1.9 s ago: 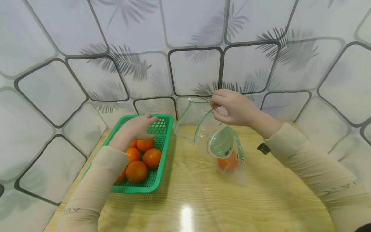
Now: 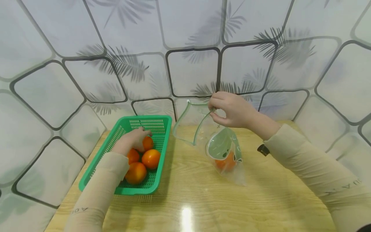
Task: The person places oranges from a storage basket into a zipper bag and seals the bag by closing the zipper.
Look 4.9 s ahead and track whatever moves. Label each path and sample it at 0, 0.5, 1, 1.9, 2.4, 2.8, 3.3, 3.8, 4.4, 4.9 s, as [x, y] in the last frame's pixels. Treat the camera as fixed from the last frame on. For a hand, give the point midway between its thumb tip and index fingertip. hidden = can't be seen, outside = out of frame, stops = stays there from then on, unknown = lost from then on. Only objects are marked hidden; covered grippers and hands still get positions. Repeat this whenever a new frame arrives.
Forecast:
orange: [146, 144] [146, 144] [147, 144] [147, 141] [149, 137] [152, 133] [154, 130] [157, 128] [161, 125] [166, 122]
left hand: [147, 142] [147, 143] [148, 143] [149, 141] [152, 137] [154, 134] [156, 132] [157, 129] [162, 126] [167, 124]

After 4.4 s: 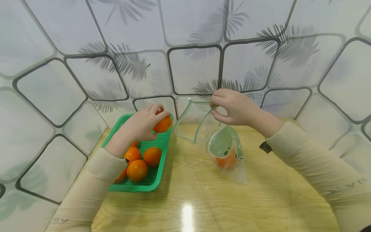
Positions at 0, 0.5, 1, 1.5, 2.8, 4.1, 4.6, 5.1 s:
orange: [162, 123] [167, 120] [175, 119] [180, 121] [191, 132] [209, 150] stops
left hand: [163, 124] [168, 122] [176, 122] [181, 125] [185, 127] [168, 124] [160, 124] [155, 131]

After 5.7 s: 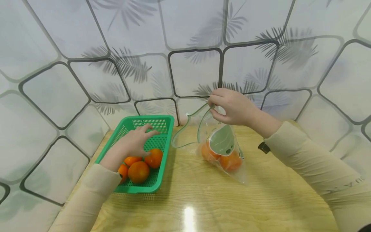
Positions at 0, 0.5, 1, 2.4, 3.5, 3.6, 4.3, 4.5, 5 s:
orange: [154, 159] [154, 159] [155, 158] [155, 155] [155, 147] [156, 146] [157, 139] [158, 137] [161, 132]
left hand: [155, 143] [155, 150] [157, 155] [157, 154] [157, 147] [158, 146] [159, 139] [160, 138] [163, 133]

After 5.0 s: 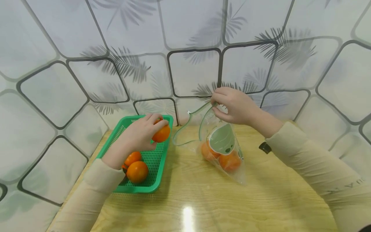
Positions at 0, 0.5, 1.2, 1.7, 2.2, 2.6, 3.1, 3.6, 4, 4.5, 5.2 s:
orange: [161, 132] [165, 128] [166, 122] [171, 119] [178, 123] [180, 126] [182, 128] [184, 130] [194, 136] stops
left hand: [162, 133] [166, 130] [167, 124] [173, 121] [180, 125] [183, 128] [185, 129] [185, 131] [183, 131] [182, 134] [180, 135]

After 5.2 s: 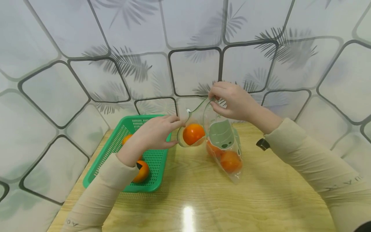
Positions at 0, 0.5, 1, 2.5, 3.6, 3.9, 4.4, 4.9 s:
orange: [194, 135] [194, 135] [194, 135] [196, 135] [198, 128] [198, 138] [208, 152] [208, 152]
left hand: [181, 134] [180, 135] [176, 135] [196, 137] [198, 128] [196, 124] [186, 120] [187, 119]
right hand: [212, 102] [213, 101] [213, 101] [211, 101] [210, 104] [211, 102] [213, 104] [212, 110]

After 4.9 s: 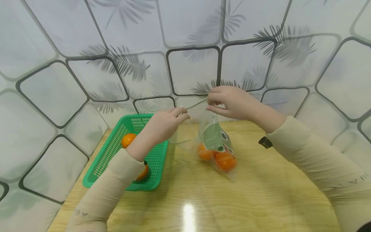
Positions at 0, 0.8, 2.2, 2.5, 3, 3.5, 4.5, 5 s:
orange: [139, 170] [139, 170] [139, 170] [139, 170] [139, 170] [138, 170] [138, 168] [140, 160]
left hand: [185, 118] [178, 121] [152, 144] [149, 151] [146, 163] [142, 169] [141, 169] [143, 160]

